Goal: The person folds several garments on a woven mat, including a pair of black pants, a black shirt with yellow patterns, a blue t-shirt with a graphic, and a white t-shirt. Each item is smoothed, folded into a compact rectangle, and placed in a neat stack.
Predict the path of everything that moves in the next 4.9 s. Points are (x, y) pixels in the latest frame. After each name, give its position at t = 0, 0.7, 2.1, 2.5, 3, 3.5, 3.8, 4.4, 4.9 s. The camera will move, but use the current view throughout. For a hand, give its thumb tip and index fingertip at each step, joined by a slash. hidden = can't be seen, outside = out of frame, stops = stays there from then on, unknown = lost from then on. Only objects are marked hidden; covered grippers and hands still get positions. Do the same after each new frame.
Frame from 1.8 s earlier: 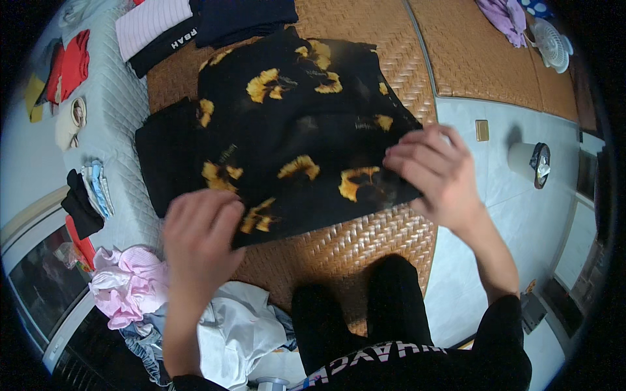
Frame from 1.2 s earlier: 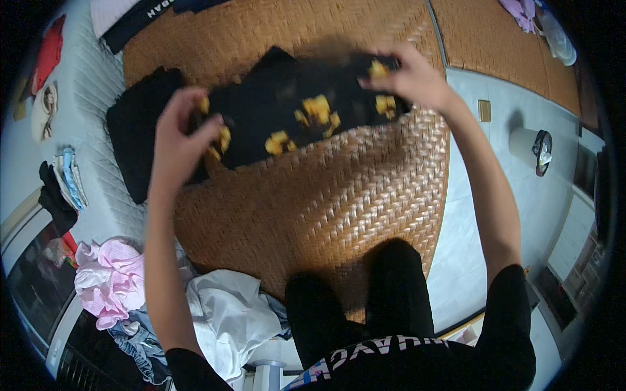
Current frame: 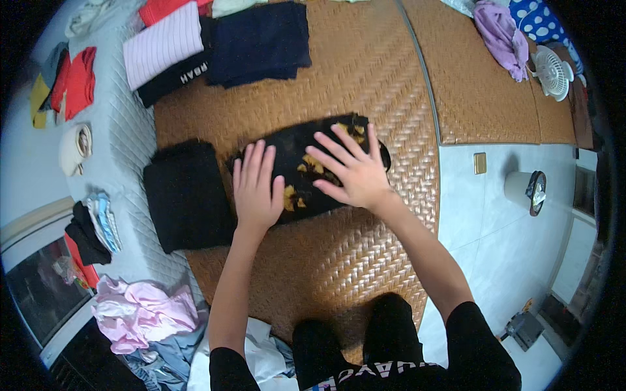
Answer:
black garment with yellow flowers: (305, 171) (306, 169) (316, 174) (344, 165) (342, 162) (369, 149) (430, 98) outside outside
left hand: (278, 172)/(267, 143) (255, 217)/(243, 202) (269, 215)/(246, 200) (269, 215)/(246, 199) (268, 213)/(245, 197) (269, 207)/(251, 194) (282, 151)/(270, 139) (292, 159)/(276, 148) (292, 158)/(277, 146)
right hand: (321, 175)/(314, 141) (296, 198)/(289, 160) (363, 143)/(375, 142) (388, 149)/(390, 146) (385, 145)/(384, 142) (410, 116)/(404, 113) (433, 25)/(426, 23) unknown

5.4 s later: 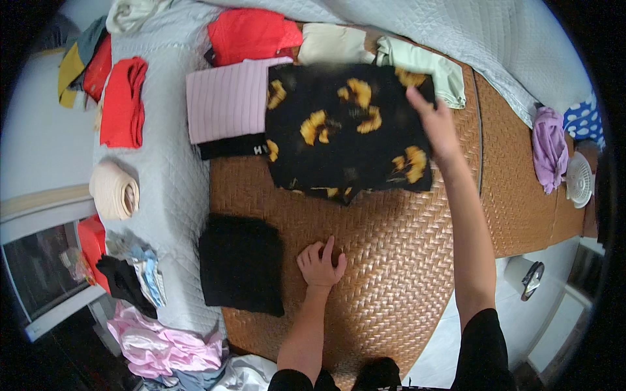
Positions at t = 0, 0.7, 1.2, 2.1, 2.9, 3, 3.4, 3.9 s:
black garment with yellow flowers: (349, 129) (356, 135) (355, 143) stops
left hand: (341, 252)/(330, 238) (338, 253)/(326, 240) (336, 254)/(324, 239) (351, 237)/(344, 224) outside outside outside outside
right hand: (411, 88)/(413, 89) (287, 122)/(300, 89) (304, 161)/(310, 126) (364, 271)/(365, 251) outside outside unknown

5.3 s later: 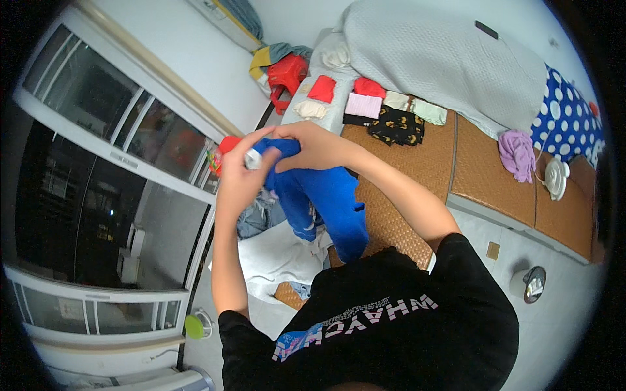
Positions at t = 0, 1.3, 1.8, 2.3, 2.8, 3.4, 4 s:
blue graphic t-shirt: (318, 195) (352, 182) (350, 160) (343, 172) (348, 204) (363, 225) (359, 218)
left hand: (279, 153)/(272, 130) (317, 187)/(317, 184) (309, 129)/(308, 130) (270, 180)/(268, 178) (307, 165)/(306, 168) (350, 235)/(342, 222) (326, 227)/(320, 222)
right hand: (284, 168)/(280, 147) (318, 152)/(316, 148) (384, 110)/(388, 105) (374, 135)/(374, 128) (349, 150)/(352, 149) (395, 193)/(402, 186) (380, 191)/(381, 180)

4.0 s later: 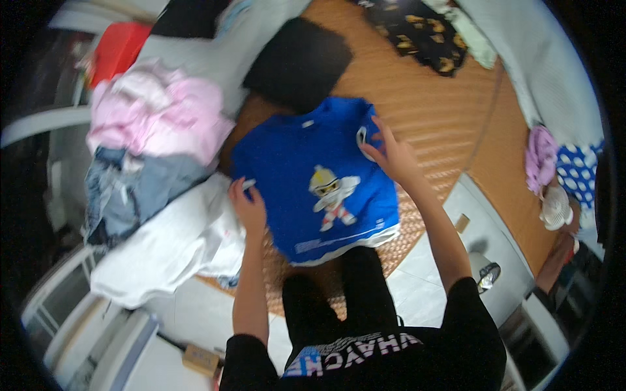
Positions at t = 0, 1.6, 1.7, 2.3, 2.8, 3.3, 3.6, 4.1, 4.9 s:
blue graphic t-shirt: (315, 181) (324, 183) (324, 183) (323, 182) (324, 187) (327, 193) (325, 187) (319, 157) (338, 196)
left hand: (252, 187)/(243, 177) (299, 257)/(293, 250) (300, 259)/(294, 252) (292, 270)/(288, 263) (292, 281)/(285, 277) (271, 283)/(276, 275) (288, 275)/(290, 273) (238, 150)/(221, 142) (284, 182)/(282, 171)
right hand: (368, 147)/(376, 124) (390, 231)/(398, 220) (389, 234)/(398, 221) (397, 243)/(398, 237) (395, 252)/(403, 247) (416, 244)/(415, 233) (406, 239)/(402, 243) (382, 100)/(388, 96) (375, 155)/(371, 143)

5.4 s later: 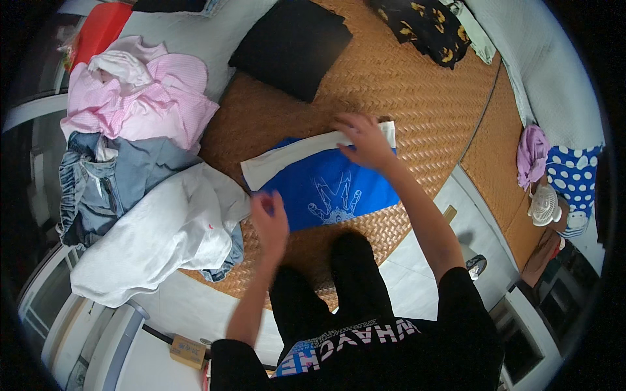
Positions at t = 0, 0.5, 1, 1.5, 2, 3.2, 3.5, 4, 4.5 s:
blue graphic t-shirt: (325, 181) (315, 183) (289, 185) (289, 219) (297, 220) (298, 197) (301, 195) (292, 184) (271, 203)
left hand: (277, 193)/(270, 197) (281, 204)/(281, 220) (263, 212)/(251, 208) (281, 311)/(284, 307) (271, 224)/(266, 212) (266, 192)/(253, 174) (284, 188)/(273, 164) (268, 188)/(250, 170) (280, 228)/(256, 189)
right hand: (341, 143)/(337, 124) (285, 163)/(269, 126) (273, 153)/(258, 130) (371, 289)/(359, 291) (327, 201)/(331, 188) (320, 169)/(319, 150) (310, 161)/(311, 150) (298, 148)/(286, 127) (274, 200)/(269, 188)

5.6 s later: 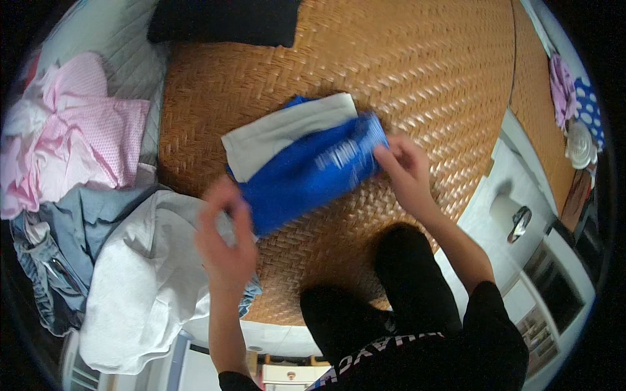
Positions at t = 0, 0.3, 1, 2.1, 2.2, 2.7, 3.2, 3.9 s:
blue graphic t-shirt: (303, 164) (301, 140) (320, 184) (309, 167) (308, 176) (308, 167) (301, 165) (399, 166)
left hand: (235, 204)/(230, 184) (265, 144)/(234, 117) (308, 265)/(308, 250) (288, 191)/(273, 159) (293, 212)/(273, 177) (273, 156)/(248, 140) (285, 160)/(286, 128) (126, 336)/(134, 338)
right hand: (375, 149)/(371, 148) (362, 119)/(363, 122) (378, 233)/(366, 218) (362, 168)/(355, 159) (365, 186)/(355, 171) (363, 158)/(371, 149) (327, 165)/(323, 126) (357, 286)/(344, 255)

